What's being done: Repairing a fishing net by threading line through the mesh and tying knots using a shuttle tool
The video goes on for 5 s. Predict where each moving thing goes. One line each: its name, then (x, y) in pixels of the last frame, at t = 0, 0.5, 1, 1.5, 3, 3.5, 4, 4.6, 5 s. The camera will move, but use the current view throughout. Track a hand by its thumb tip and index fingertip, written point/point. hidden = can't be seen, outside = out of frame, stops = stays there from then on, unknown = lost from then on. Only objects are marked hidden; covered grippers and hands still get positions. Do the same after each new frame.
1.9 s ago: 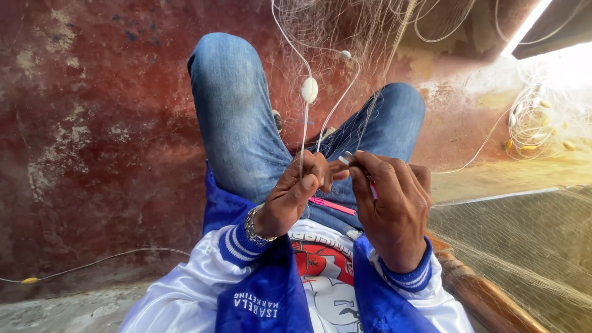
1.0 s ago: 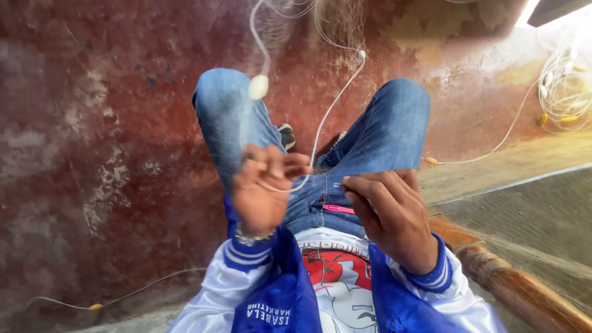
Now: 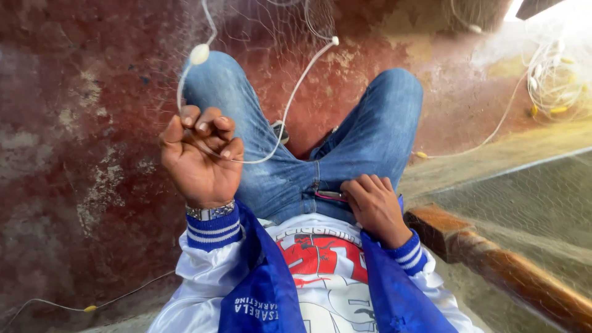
fishing net with float line: (236, 37) (220, 65) (228, 62) (225, 58) (272, 52) (266, 23) (266, 38) (268, 45) (267, 45)
pink-handled scissors: (339, 195) (336, 191) (322, 193) (341, 192) stops
pink netting shuttle: (333, 198) (333, 198) (333, 198) (334, 197) (318, 170) (292, 171) (340, 185) (427, 201) (480, 184)
left hand: (173, 119)/(185, 124) (176, 131)/(189, 136) (187, 131)/(198, 137) (180, 133)/(193, 137) (322, 177)/(289, 164) (317, 168)/(290, 161) (303, 160)/(278, 151) (301, 159)/(279, 154) (299, 158)/(277, 152)
right hand: (344, 194)/(343, 189) (341, 193)/(343, 187) (325, 194)/(327, 189) (345, 205)/(353, 198) (356, 181)/(347, 166) (338, 183)/(327, 169) (347, 190)/(345, 177) (441, 210)/(435, 197) (499, 190)/(485, 180)

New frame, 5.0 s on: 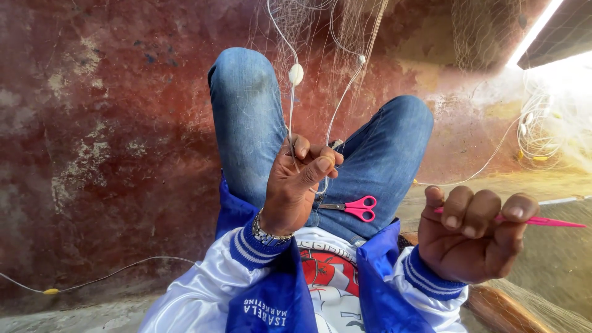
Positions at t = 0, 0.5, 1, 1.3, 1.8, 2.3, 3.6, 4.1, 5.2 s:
fishing net with float line: (316, 54) (321, 57) (309, 59) (304, 62) (304, 64) (297, 65) (423, 148) (430, 231) (387, 194)
pink netting shuttle: (513, 218) (357, 190) (370, 171) (382, 168) (377, 170) (372, 179) (415, 300) outside outside
left hand: (325, 167)/(303, 158) (319, 165)/(295, 162) (307, 159)/(292, 158) (311, 166)/(294, 167) (309, 167)/(293, 173) (308, 171)/(287, 179) (348, 268)/(321, 254) (352, 300)/(330, 287) (333, 260)/(315, 252)
right hand: (518, 227)/(508, 215) (325, 186)/(336, 158) (349, 168)/(348, 166) (359, 170)/(357, 170) (352, 173)/(352, 171) (347, 184)/(345, 181) (389, 292)/(390, 285) outside (399, 327)/(399, 320)

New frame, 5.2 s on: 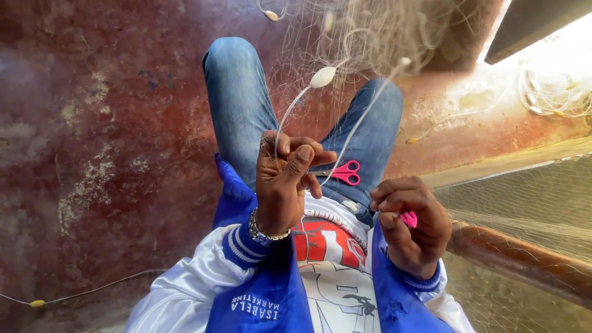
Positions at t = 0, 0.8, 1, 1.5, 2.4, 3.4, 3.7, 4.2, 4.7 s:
fishing net with float line: (342, 60) (282, 60) (282, 67) (271, 73) (268, 74) (277, 70) stops
pink netting shuttle: (408, 219) (388, 189) (376, 176) (348, 170) (344, 167) (303, 190) (328, 211) (326, 172) (326, 161)
left hand: (304, 151)/(286, 150) (295, 148)/(279, 156) (295, 155)/(283, 162) (291, 165)/(276, 177) (299, 169)/(277, 182) (312, 164)/(283, 168) (306, 160)/(277, 162) (305, 164)/(277, 165) (308, 164)/(276, 168)
right hand: (385, 215)/(384, 209) (362, 190)/(365, 188) (352, 177)/(355, 176) (329, 177)/(331, 173) (325, 173)/(329, 168) (300, 195)/(305, 198) (332, 213)/(318, 209) (330, 177)/(327, 173) (334, 166)/(330, 159)

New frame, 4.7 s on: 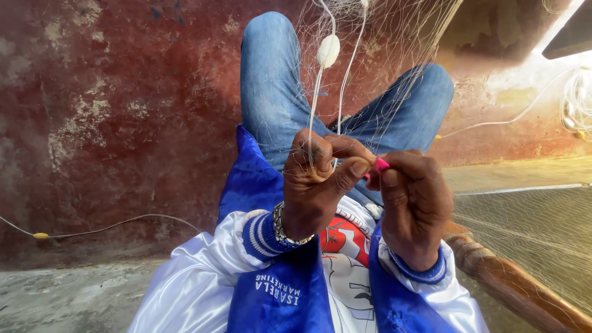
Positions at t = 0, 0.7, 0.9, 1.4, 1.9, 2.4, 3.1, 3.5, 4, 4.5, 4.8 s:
fishing net with float line: (347, 44) (342, 36) (345, 37) (342, 28) (340, 30) (348, 36) (343, 38) (342, 40) (340, 40) (342, 41) (346, 42)
pink netting shuttle: (379, 166) (420, 217) (434, 234) (475, 285) (436, 323) (391, 150) (469, 252) (437, 319) (412, 165) (387, 142) (371, 159)
left hand: (362, 169)/(323, 166) (357, 163)/(319, 158) (356, 163)/(319, 158) (340, 155)/(313, 155) (364, 160)/(323, 156) (332, 145)/(315, 146) (332, 145)/(319, 149) (325, 137)/(315, 134) (334, 159)/(310, 148) (337, 160)/(315, 149) (347, 167)/(324, 153)
right hand: (389, 174)/(384, 164) outside outside (461, 293)/(435, 281) (439, 318)/outside (386, 142)/(390, 131) (485, 268)/(480, 257) (408, 293)/(367, 277) (408, 166)/(419, 157) (402, 146)/(401, 137) (361, 163)/(384, 132)

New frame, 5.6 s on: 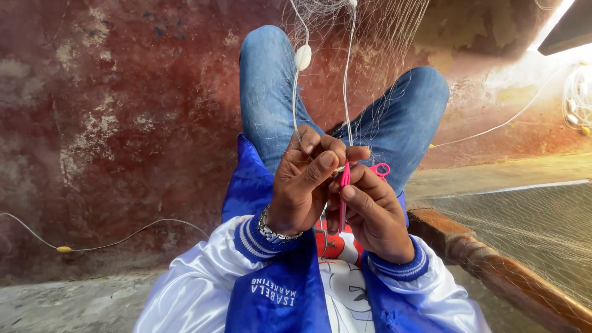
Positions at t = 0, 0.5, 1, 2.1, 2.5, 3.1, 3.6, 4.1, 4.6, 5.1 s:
fishing net with float line: (328, 46) (326, 46) (324, 45) (336, 43) (331, 56) (354, 62) (364, 62) (389, 68) (393, 74) (411, 66)
pink netting shuttle: (344, 194) (389, 207) (348, 291) (435, 324) (403, 165) (339, 183) (510, 263) (524, 253) (402, 282) (355, 170)
left hand: (330, 161)/(311, 151) (342, 169)/(317, 159) (321, 154)/(316, 148) (360, 182)/(323, 160) (326, 155)/(318, 154) (343, 158)/(330, 156) (339, 165)/(331, 160) (338, 166)/(333, 161) (331, 154)/(333, 156) (333, 174)/(326, 154)
right hand: (350, 190)/(343, 188) (376, 195)/(376, 179) (324, 275)/(325, 270) (413, 306)/(387, 303) (378, 162)/(380, 149) (345, 176)/(335, 163) (503, 273)/(499, 245) (519, 264)/(517, 239) (393, 273)/(380, 273) (360, 184)/(364, 168)

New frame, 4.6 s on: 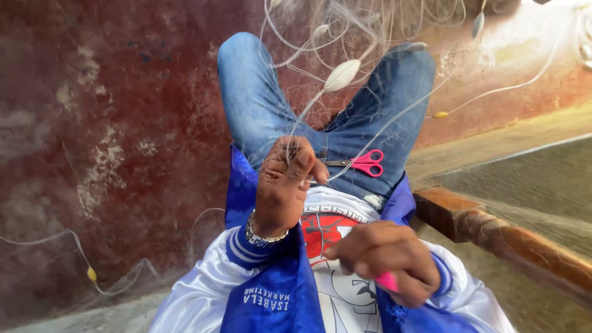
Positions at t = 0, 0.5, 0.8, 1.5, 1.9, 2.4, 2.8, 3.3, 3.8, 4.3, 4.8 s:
fishing net with float line: (353, 63) (372, 50) (344, 43) (321, 51) (322, 58) (310, 59) (325, 65) (341, 63) (310, 63) (304, 65) (302, 65)
pink-handled scissors: (361, 163) (361, 163) (361, 163) (390, 160) (410, 158) (377, 172) (382, 178) (378, 170) (364, 172) (360, 167) (358, 169)
pink netting shuttle: (388, 280) (328, 170) (316, 174) (306, 179) (309, 182) (311, 176) (302, 183) stops
left hand: (306, 156)/(309, 157) (309, 176)/(303, 156) (296, 162)/(299, 157) (282, 153)/(288, 150) (290, 155)/(294, 147) (296, 149)/(301, 145) (295, 161)/(300, 153) (287, 156)/(296, 154) (288, 153)/(298, 152) stops
right hand: (379, 270)/(364, 273) (336, 182)/(336, 167) (339, 196)/(336, 173) (348, 167)/(356, 165) (412, 162)/(411, 157) (370, 177)/(369, 173) (366, 180)/(365, 176) (361, 171)/(362, 167) (343, 171)/(346, 164) (340, 168)/(344, 161) (337, 171)/(341, 161)

